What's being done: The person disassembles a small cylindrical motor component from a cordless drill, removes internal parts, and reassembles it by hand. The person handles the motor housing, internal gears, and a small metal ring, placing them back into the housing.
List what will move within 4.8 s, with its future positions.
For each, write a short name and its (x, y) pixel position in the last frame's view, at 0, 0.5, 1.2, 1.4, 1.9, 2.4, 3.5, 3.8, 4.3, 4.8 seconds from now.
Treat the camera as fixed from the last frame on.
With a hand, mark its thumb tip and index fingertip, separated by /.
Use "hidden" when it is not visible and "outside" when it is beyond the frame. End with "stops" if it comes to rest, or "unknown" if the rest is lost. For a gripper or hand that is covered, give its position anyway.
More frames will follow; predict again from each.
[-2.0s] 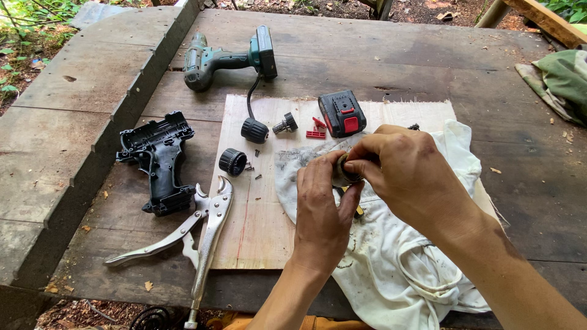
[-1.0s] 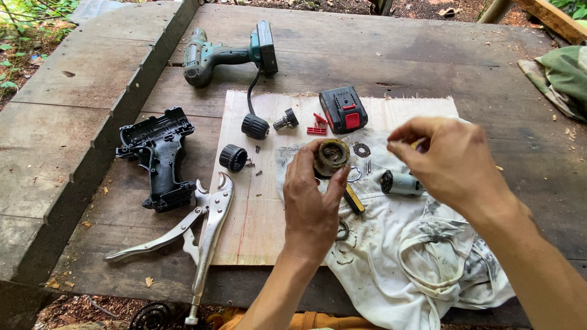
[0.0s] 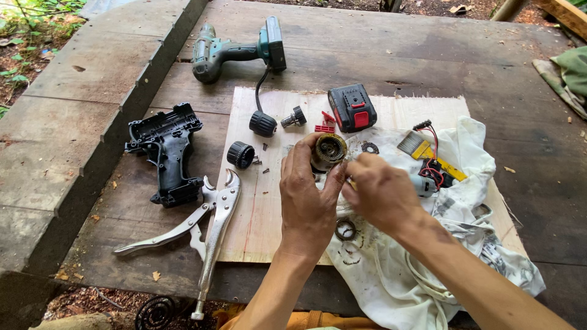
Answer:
greasy cylindrical gearbox housing: (328, 151) (336, 152) (342, 154) stops
left hand: (343, 159)/(327, 137) (351, 166)/(335, 137) (355, 172)/(339, 138) (355, 171)/(340, 138) (357, 172)/(345, 139) (357, 167)/(340, 139) (358, 168)/(341, 142) (358, 170)/(341, 140) (359, 175)/(345, 141) (361, 169)/(345, 141)
right hand: (346, 182)/(353, 177) (348, 158)/(351, 144) (360, 156)/(354, 147) (359, 157)/(355, 150) (357, 158)/(355, 152) (357, 155)/(353, 146) (364, 155)/(360, 147) (362, 156)/(356, 146) (355, 157)/(353, 149) (363, 154)/(362, 143)

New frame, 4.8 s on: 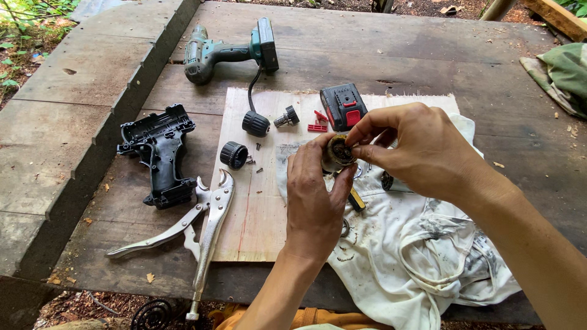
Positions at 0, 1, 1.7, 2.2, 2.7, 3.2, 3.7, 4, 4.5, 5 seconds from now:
greasy cylindrical gearbox housing: (338, 153) (335, 157) (337, 157) (343, 153) (344, 158) (346, 157) (350, 163) stops
left hand: (352, 166)/(335, 138) (350, 171)/(333, 142) (348, 170)/(335, 143) (358, 165)/(339, 139) (359, 171)/(341, 141) (361, 172)/(343, 146) (368, 178)/(350, 146) (364, 175)/(346, 145) (370, 177)/(350, 145) (369, 177)/(351, 145)
right hand: (354, 150)/(353, 140) (353, 161)/(349, 151) (357, 174)/(349, 164) (362, 150)/(361, 141) (363, 156)/(357, 146) (360, 162)/(358, 149) (359, 171)/(358, 154) (359, 168)/(361, 148) (362, 166)/(367, 149) (359, 168)/(364, 152)

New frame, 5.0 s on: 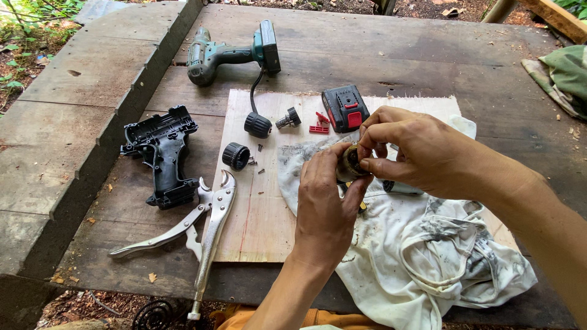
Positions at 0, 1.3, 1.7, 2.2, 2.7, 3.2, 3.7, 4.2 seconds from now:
greasy cylindrical gearbox housing: (352, 161) (348, 158) (350, 159) (348, 160) (355, 154) (349, 155) (315, 150) (322, 152)
left hand: (369, 177)/(351, 145) (365, 170)/(345, 143) (365, 174)/(349, 142) (369, 169)/(349, 140) (373, 167)/(351, 139) (370, 163)/(349, 143) (335, 156)/(316, 139) (342, 160)/(321, 140)
right hand: (359, 168)/(364, 152) (363, 160)/(359, 149) (362, 159)/(356, 149) (363, 149)/(355, 145) (375, 141)/(361, 150) (381, 140)/(358, 149) (377, 179)/(375, 173) (344, 181)/(347, 176)

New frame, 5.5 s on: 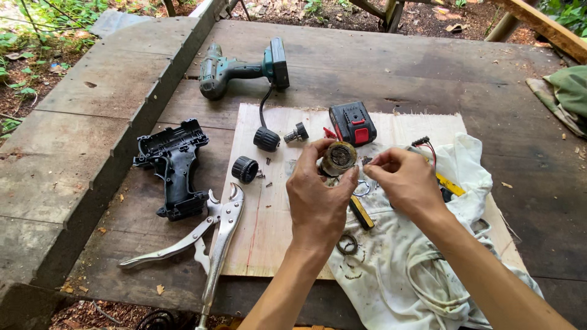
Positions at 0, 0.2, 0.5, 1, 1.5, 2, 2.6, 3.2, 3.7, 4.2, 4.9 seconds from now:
greasy cylindrical gearbox housing: (338, 159) (351, 152) (365, 134) (395, 126) (439, 120) (462, 122) (453, 121) (449, 126) (447, 126) (448, 128) (442, 125)
tiny metal pin: hidden (382, 149) (401, 126) (437, 103) (479, 97) (498, 100) hidden hidden hidden hidden hidden
left hand: (357, 165)/(337, 144) (370, 162)/(348, 138) (383, 142)/(362, 119) (417, 133)/(392, 111) (458, 128)/(434, 103) (482, 129)/(458, 105) (477, 128)/(452, 105) (470, 133)/(448, 110) (466, 133)/(448, 109) (463, 140)/(447, 112) (458, 135)/(438, 110)
right hand: (367, 167)/(373, 168) (382, 152)/(381, 149) (404, 130)/(400, 125) (444, 109)/(437, 107) (482, 103)/(478, 97) (496, 105)/(498, 98) (481, 111)/(481, 109) (475, 118)/(478, 114) (465, 128)/(470, 119) (460, 129)/(464, 121) (456, 124)/(452, 123)

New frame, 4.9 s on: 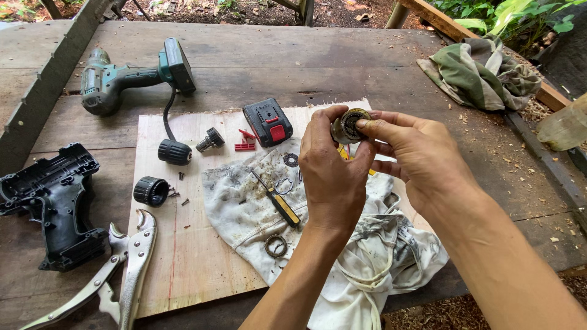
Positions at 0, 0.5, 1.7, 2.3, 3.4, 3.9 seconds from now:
left hand: (367, 136)/(345, 111) (363, 136)/(343, 108) (349, 120)/(344, 108) (347, 119)/(341, 111) (352, 116)/(344, 108) (352, 116)/(349, 95)
right hand: (364, 124)/(362, 121) (362, 125)/(357, 121) (360, 122)/(364, 116) (358, 124)/(366, 114) (368, 116)/(360, 111) (370, 116)/(363, 107)

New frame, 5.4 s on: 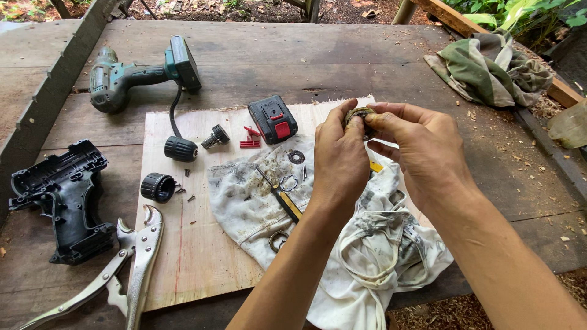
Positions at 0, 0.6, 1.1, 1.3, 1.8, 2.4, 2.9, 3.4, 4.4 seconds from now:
left hand: (354, 114)/(355, 102) (352, 116)/(355, 103) (354, 121)/(355, 105) (357, 113)/(357, 101) (353, 118)/(358, 107) (349, 120)/(356, 114) (350, 122)/(348, 114) (347, 118)/(345, 108) (349, 122)/(349, 117)
right hand: (375, 116)/(369, 112) (373, 114)/(367, 110) (374, 115)/(369, 103) (373, 120)/(372, 105) (370, 121)/(372, 107) (367, 126)/(370, 109) (369, 123)/(371, 107) (367, 121)/(372, 106) (362, 127)/(372, 106)

